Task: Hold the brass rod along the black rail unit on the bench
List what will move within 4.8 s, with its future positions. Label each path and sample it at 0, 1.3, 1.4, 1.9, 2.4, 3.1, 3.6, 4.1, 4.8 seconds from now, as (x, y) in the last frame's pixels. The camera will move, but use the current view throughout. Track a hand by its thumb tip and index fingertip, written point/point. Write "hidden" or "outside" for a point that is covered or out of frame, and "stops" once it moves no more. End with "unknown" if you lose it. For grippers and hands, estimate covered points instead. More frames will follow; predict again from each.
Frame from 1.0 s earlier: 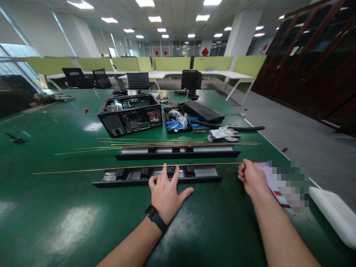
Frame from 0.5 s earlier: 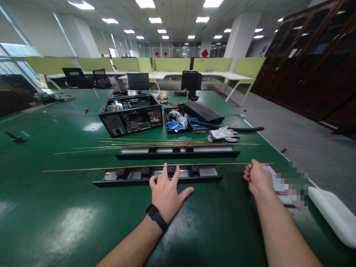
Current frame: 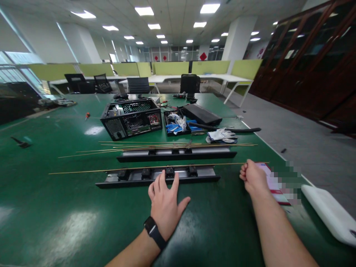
long thin brass rod: (160, 168) (160, 168) (158, 168) (157, 168) (145, 168) (157, 167) (146, 168) (144, 168) (142, 168)
left hand: (186, 194)/(178, 174) (209, 203)/(199, 174) (209, 203)/(199, 173) (209, 204)/(197, 169) unknown
right hand: (244, 160)/(248, 166) (243, 160)/(248, 166) (242, 160)/(248, 166) (239, 159)/(245, 166) (222, 158)/(225, 168) (237, 158)/(240, 165) (223, 158)/(223, 167) (220, 158)/(222, 166) (219, 159)/(220, 166)

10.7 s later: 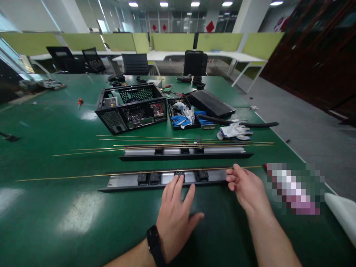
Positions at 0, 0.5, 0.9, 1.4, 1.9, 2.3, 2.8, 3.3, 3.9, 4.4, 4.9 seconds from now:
long thin brass rod: (147, 173) (150, 173) (152, 172) (161, 170) (157, 170) (158, 170) (158, 171) (156, 170) (154, 168) (154, 168) (164, 168)
left hand: (196, 211)/(195, 187) (189, 196)/(189, 180) (190, 195)/(188, 172) (190, 194)/(188, 171) (186, 194)/(187, 173) (186, 192)/(180, 172) (184, 191)/(174, 168) (184, 192)/(176, 168) (174, 181)/(177, 167) stops
right hand: (231, 162)/(236, 169) (233, 163)/(234, 164) (238, 164)/(237, 166) (251, 161)/(250, 165) (242, 158)/(241, 166) stops

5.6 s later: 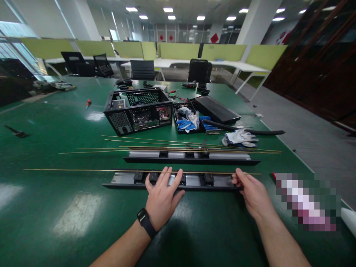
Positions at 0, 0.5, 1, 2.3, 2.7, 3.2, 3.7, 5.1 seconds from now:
long thin brass rod: (147, 171) (158, 171) hidden (165, 171) (155, 171) (146, 171) (146, 171) (151, 170)
left hand: (180, 188)/(182, 171) (179, 188)/(182, 170) (180, 188)/(182, 170) (180, 188)/(181, 170) (180, 189)/(182, 170) (181, 190)/(181, 170) (181, 191)/(182, 172) (218, 214)/(216, 180)
right hand: (235, 167)/(234, 175) (255, 168)/(256, 176) unknown

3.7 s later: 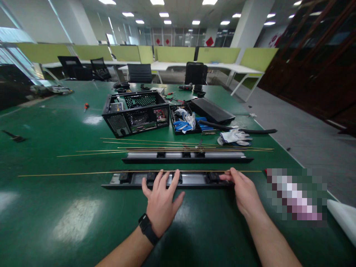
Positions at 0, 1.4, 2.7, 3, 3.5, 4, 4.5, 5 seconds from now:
long thin brass rod: (145, 171) (149, 171) (149, 172) (153, 172) (162, 171) (164, 172) (142, 172) (153, 172)
left hand: (178, 189)/(179, 171) (215, 210)/(211, 178) (213, 210)/(206, 176) (211, 211)/(205, 176) (212, 211)/(205, 176) (214, 209)/(205, 176) (214, 214)/(203, 177) (216, 213)/(204, 176)
right hand: (230, 165)/(225, 171) (231, 166)/(227, 172) (232, 166)/(228, 172) (238, 167)/(234, 171) (251, 170)/(248, 171) (252, 171)/(251, 173) (227, 167)/(225, 174) (244, 168)/(243, 172)

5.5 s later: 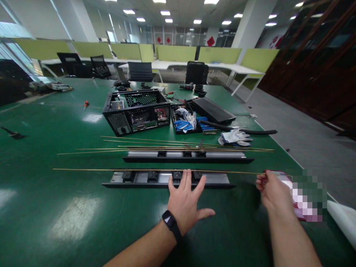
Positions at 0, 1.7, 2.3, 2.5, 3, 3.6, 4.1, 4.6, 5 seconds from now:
long thin brass rod: (172, 171) (172, 171) (148, 172) (141, 170) (148, 172) (163, 170) (145, 171) (143, 170) (149, 169)
right hand: (260, 169)/(261, 174) (264, 169)/(265, 173) (235, 168)/(232, 174) (228, 168)/(225, 174) (235, 167)/(233, 173) (253, 170)/(251, 174) (229, 166)/(227, 174) (225, 166)/(224, 174) (234, 167)/(233, 172)

